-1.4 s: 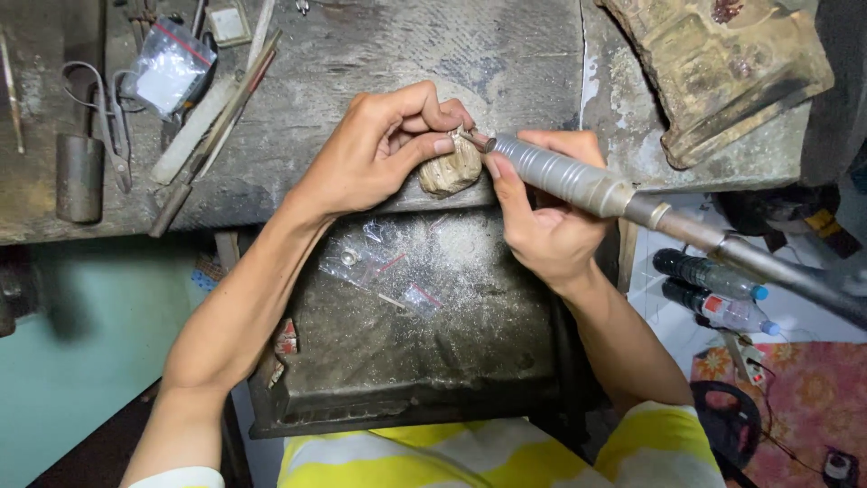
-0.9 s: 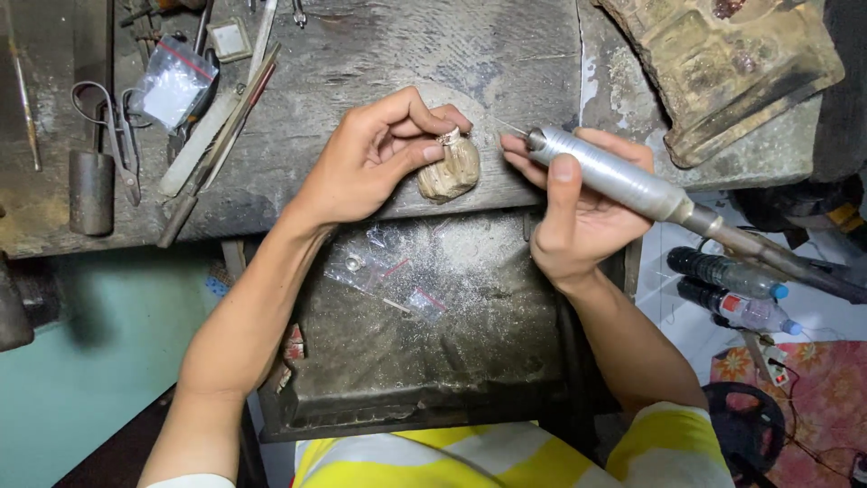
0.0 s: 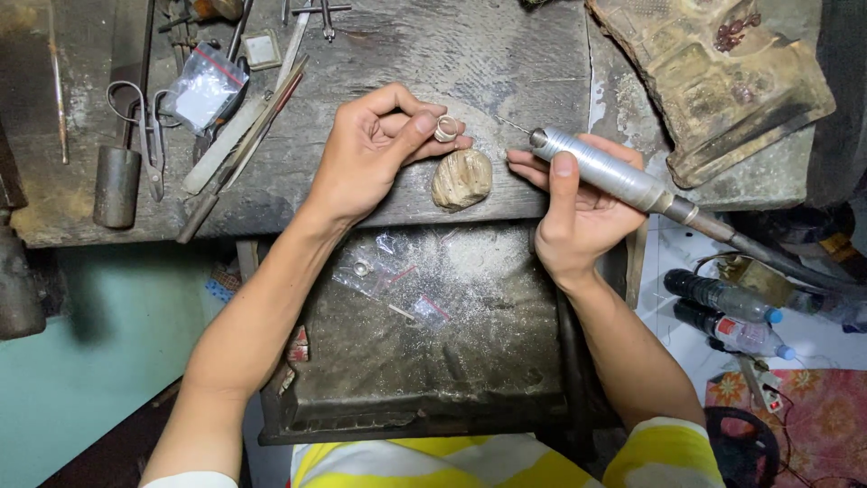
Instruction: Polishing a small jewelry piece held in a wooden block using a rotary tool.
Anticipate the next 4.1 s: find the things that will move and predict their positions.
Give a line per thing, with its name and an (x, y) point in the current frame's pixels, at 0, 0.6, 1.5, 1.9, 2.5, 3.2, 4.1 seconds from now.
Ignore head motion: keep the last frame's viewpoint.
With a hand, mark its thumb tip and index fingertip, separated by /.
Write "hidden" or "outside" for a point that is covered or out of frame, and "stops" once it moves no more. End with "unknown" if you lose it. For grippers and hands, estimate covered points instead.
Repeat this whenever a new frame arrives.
left hand: (433, 121)/(429, 126) (429, 115)/(440, 116) (444, 140)/(458, 124) stops
right hand: (559, 154)/(586, 141) (561, 155)/(584, 143) (577, 152)/(582, 143) stops

